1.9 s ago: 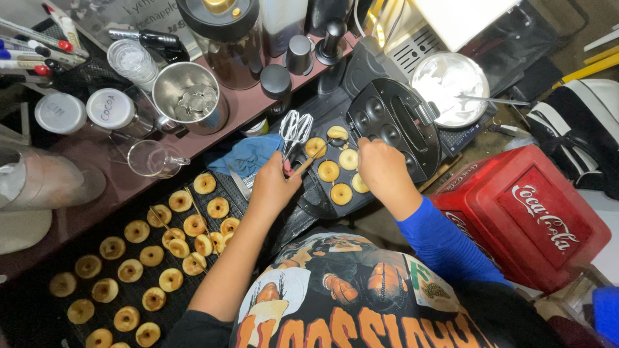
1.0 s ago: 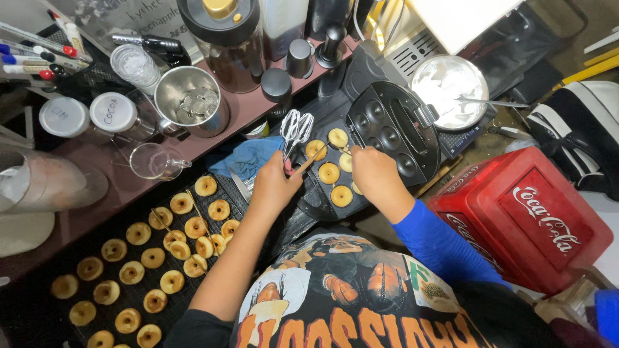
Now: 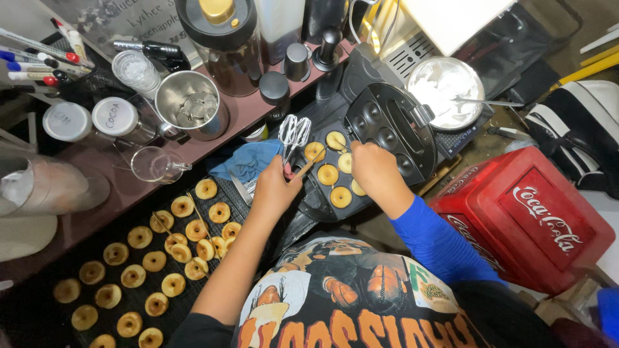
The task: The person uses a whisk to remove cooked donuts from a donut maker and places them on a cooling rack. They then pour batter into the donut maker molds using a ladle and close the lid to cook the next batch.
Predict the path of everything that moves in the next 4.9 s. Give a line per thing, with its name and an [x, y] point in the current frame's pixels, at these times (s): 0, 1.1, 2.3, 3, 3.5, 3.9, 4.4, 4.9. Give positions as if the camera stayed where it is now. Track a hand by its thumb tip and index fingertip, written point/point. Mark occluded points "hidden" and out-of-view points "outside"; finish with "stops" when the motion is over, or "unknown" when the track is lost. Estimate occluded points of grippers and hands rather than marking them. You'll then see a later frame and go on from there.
pair of cream-coated metal beaters: [291, 141] [286, 143] [178, 233] [160, 242] [159, 241] [175, 232] [194, 227] [179, 238]
wooden-handled metal pick: [307, 167] [307, 164] [231, 223] [216, 234] [214, 231] [230, 224] [268, 198] [253, 205]
wooden-handled metal pick: [348, 150] [365, 163] [286, 189] [289, 179] [266, 188] [253, 215] stops
left hand: [298, 177]/[286, 171] [296, 181]/[282, 176] [216, 261]/[200, 264] [196, 271]/[180, 274] [195, 269]/[178, 274] [212, 259]/[196, 253] [224, 251]/[212, 260] [194, 263]/[198, 262]
right hand: [358, 158]/[358, 154] [367, 164]/[370, 163] [282, 197]/[297, 191] [288, 191]/[300, 185] [272, 204]/[272, 194] [237, 245]/[232, 241] [270, 217]/[278, 216] [236, 247]/[247, 235]

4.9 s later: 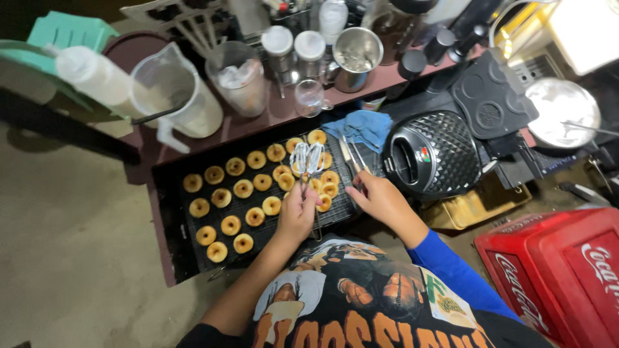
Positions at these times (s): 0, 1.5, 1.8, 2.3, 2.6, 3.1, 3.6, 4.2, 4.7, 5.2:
pair of cream-coated metal beaters: [307, 166] [289, 188] [290, 188] [287, 190] [295, 184] [353, 187] [510, 171] [561, 161] [559, 163] [562, 150]
wooden-handled metal pick: [363, 164] [363, 187] stops
long gray cream spatula: [592, 129] [592, 129] [592, 129] [592, 129] [592, 129] [592, 129] [592, 129] [586, 148] [606, 134] outside
left hand: [313, 191]/[313, 193] [295, 220]/[305, 213] [293, 224]/[298, 213] [297, 221]/[307, 222] [299, 218]/[309, 225] [349, 220]/[354, 228] [502, 202]/[499, 212] [563, 193]/[559, 197] [561, 196]/[558, 199] [560, 182]/[557, 185]
right hand: [347, 191]/[357, 185] [302, 232]/[295, 230] [299, 231]/[294, 235] [308, 237]/[307, 247] [309, 231]/[297, 237] [348, 248]/[335, 251] [555, 216]/[543, 205] [595, 150]/[600, 150] outside outside

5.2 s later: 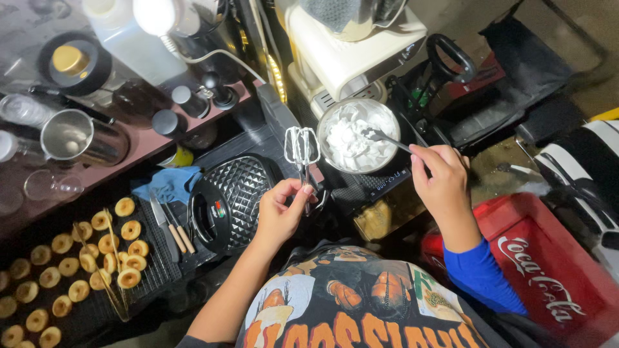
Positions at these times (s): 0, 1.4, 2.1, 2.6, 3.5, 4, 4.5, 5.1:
pair of cream-coated metal beaters: [303, 157] [332, 144] [295, 171] [118, 233] [46, 343] [45, 273] [51, 226] [70, 218]
black quilted donut maker lid: [235, 203] [235, 203] [235, 203] [235, 203] [235, 203] [235, 203] [218, 187] [248, 171]
long gray cream spatula: [392, 141] [394, 140] [382, 143] [361, 144] stops
left hand: [308, 189]/[311, 192] [326, 172]/[319, 174] [276, 190]/[273, 185] [146, 261]/[155, 259] outside [60, 303]/[68, 304] [57, 258]/[65, 260] [69, 250]/[75, 254]
right hand: [414, 158]/[413, 149] [418, 151]/[417, 147] [391, 152]/[391, 141] [247, 225]/[240, 212] [184, 220]/[188, 216] [188, 217]/[192, 210] [164, 211]/[159, 204] [202, 167]/[210, 159]

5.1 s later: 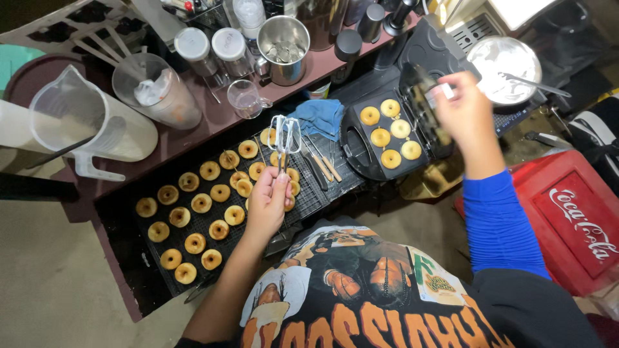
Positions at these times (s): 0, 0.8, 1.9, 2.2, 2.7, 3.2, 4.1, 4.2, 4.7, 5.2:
pair of cream-coated metal beaters: [283, 143] [264, 151] [339, 125] [344, 108] [342, 114] [344, 115] [344, 116] [344, 117] [338, 121] [286, 177]
wooden-handled metal pick: [325, 159] [309, 156] [360, 159] [369, 133] [361, 129] [364, 129] [366, 132] [366, 132] [359, 143] [310, 199]
wooden-handled metal pick: [318, 160] [318, 160] [362, 170] [402, 131] [405, 131] [403, 132] [404, 128] [403, 130] [386, 134] [337, 181]
black quilted donut maker lid: [427, 108] [450, 99] stops
golden mini donut: [369, 116] [369, 116] [369, 116] [369, 116] [369, 116] [369, 116] [369, 118] [368, 118] [362, 119] [310, 169]
left hand: [284, 178]/[288, 182] [268, 183]/[274, 185] [361, 156]/[345, 156] [368, 143]/[349, 140] [360, 147]/[341, 142] [361, 148]/[343, 142] [362, 149]/[343, 144] [361, 149]/[343, 144] [356, 154]/[338, 149] [312, 207]/[293, 205]
right hand: [435, 91]/[444, 83] [317, 161]/[319, 156] [359, 164]/[361, 168] [404, 140]/[404, 139] [410, 135]/[411, 131] [409, 136]/[408, 131] [412, 136]/[409, 130] [410, 135]/[408, 131] [396, 137]/[390, 135] [345, 184]/[341, 180]

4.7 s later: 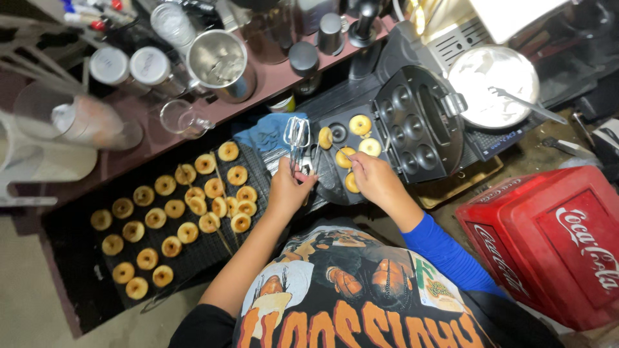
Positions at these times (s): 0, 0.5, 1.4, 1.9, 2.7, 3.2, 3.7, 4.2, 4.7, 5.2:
pair of cream-coated metal beaters: [296, 140] [240, 199] [172, 265] [232, 194] [207, 189] [44, 230] [22, 184] [76, 265] [221, 259] [302, 211]
wooden-handled metal pick: [314, 166] [272, 217] [221, 262] [271, 208] [293, 191] stops
wooden-handled metal pick: [347, 156] [291, 206] [242, 236] [286, 175] [288, 190] stops
golden mini donut: [325, 137] [266, 190] [203, 244] stops
clear plastic batter pitcher: [44, 159] [44, 159] [44, 159] [44, 159] [44, 159] [44, 159] [29, 135] [130, 209] [288, 223] [354, 198]
black batter spatula: outside outside outside outside outside outside outside [48, 256] [310, 270] [389, 227]
left hand: [315, 177]/[296, 170] [267, 231]/[247, 228] [210, 282]/[192, 289] [263, 226]/[242, 224] [226, 203]/[225, 207] [64, 227]/[82, 232] [58, 181]/[55, 185] [90, 244]/[81, 237] [238, 246]/[236, 226] [306, 213]/[314, 189]
right hand: [353, 163]/[350, 159] [294, 213]/[292, 207] [242, 253]/[245, 247] [283, 181]/[291, 175] [284, 209]/[285, 200] [43, 208]/[22, 197] outside [88, 275]/[63, 273] [331, 287]/[326, 281] [406, 231]/[405, 221]

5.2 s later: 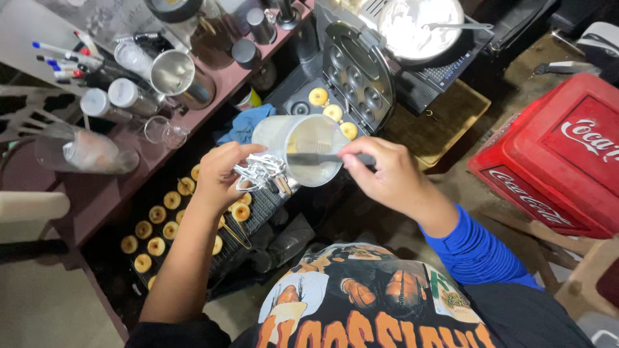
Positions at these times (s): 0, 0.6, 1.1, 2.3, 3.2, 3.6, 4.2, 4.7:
pair of cream-coated metal beaters: [257, 172] [224, 140] [241, 123] [234, 139] [193, 163] [149, 218] [146, 228] [175, 189]
clear plastic batter pitcher: [301, 148] [271, 116] [273, 101] [237, 108] [193, 135] [144, 182] [138, 191] [178, 153]
black batter spatula: [329, 159] [288, 124] [303, 91] [297, 138] [257, 149] [203, 183] [201, 190] [224, 163]
left hand: [263, 173]/[261, 149] [229, 141]/[232, 118] [230, 127]/[237, 106] [215, 141]/[217, 120] [175, 169]/[173, 149] [137, 224]/[127, 203] [137, 230]/[124, 212] [168, 187]/[157, 170]
right hand: [345, 157]/[342, 149] [299, 128]/[299, 121] [309, 90]/[307, 86] [313, 124]/[275, 107] [297, 85]/[261, 90] [252, 136]/[243, 122] [251, 142]/[244, 131] [254, 186]/[239, 155]

